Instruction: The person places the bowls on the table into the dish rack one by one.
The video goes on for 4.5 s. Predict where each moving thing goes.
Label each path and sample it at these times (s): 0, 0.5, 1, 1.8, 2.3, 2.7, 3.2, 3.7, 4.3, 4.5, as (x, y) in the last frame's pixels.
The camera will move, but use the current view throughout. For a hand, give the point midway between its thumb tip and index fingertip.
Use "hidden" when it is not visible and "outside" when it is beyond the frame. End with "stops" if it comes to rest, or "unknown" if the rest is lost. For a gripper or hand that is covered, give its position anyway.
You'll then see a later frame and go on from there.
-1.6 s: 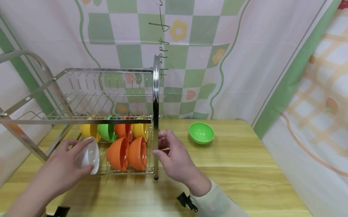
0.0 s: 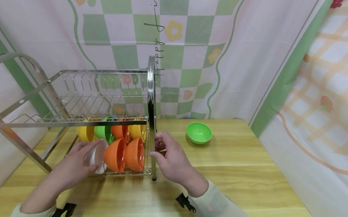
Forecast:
left hand: (108, 153) (107, 150) (105, 143) (151, 147) (159, 146) (159, 144) stops
right hand: (158, 147) (158, 148) (158, 148) (199, 130) (229, 122) (227, 128) (221, 130) (212, 130) stops

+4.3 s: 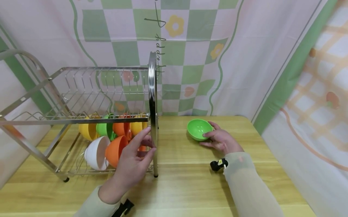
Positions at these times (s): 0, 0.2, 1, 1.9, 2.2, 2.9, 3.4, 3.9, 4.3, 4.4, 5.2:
green bowl: (200, 130) (200, 130) (200, 130) (200, 130) (197, 131) (196, 132) hidden (197, 155) (193, 167) (192, 169) (185, 174)
left hand: (161, 140) (161, 140) (161, 139) (161, 139) (161, 139) (162, 139) (161, 141) (168, 161) (181, 162) (181, 163) (178, 164)
right hand: (214, 129) (214, 130) (216, 129) (215, 131) (214, 131) (213, 130) (213, 137) (212, 144) (209, 155) (208, 157) (203, 161)

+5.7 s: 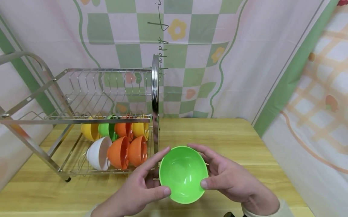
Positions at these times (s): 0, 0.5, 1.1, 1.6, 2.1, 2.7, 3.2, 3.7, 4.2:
green bowl: (183, 175) (178, 176) (167, 188) (155, 191) (147, 191) (137, 191) (107, 190) (72, 172) (70, 158)
left hand: (177, 167) (172, 169) (165, 177) (158, 181) (152, 182) (143, 183) (118, 180) (87, 161) (86, 155)
right hand: (201, 164) (196, 164) (190, 146) (170, 140) (159, 141) stops

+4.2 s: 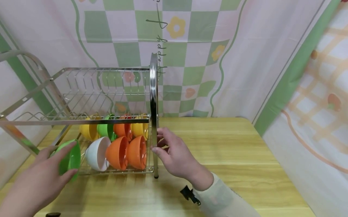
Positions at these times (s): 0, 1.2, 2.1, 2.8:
green bowl: (67, 159) (80, 155) stops
left hand: (84, 156) (90, 151) (91, 148) (93, 146)

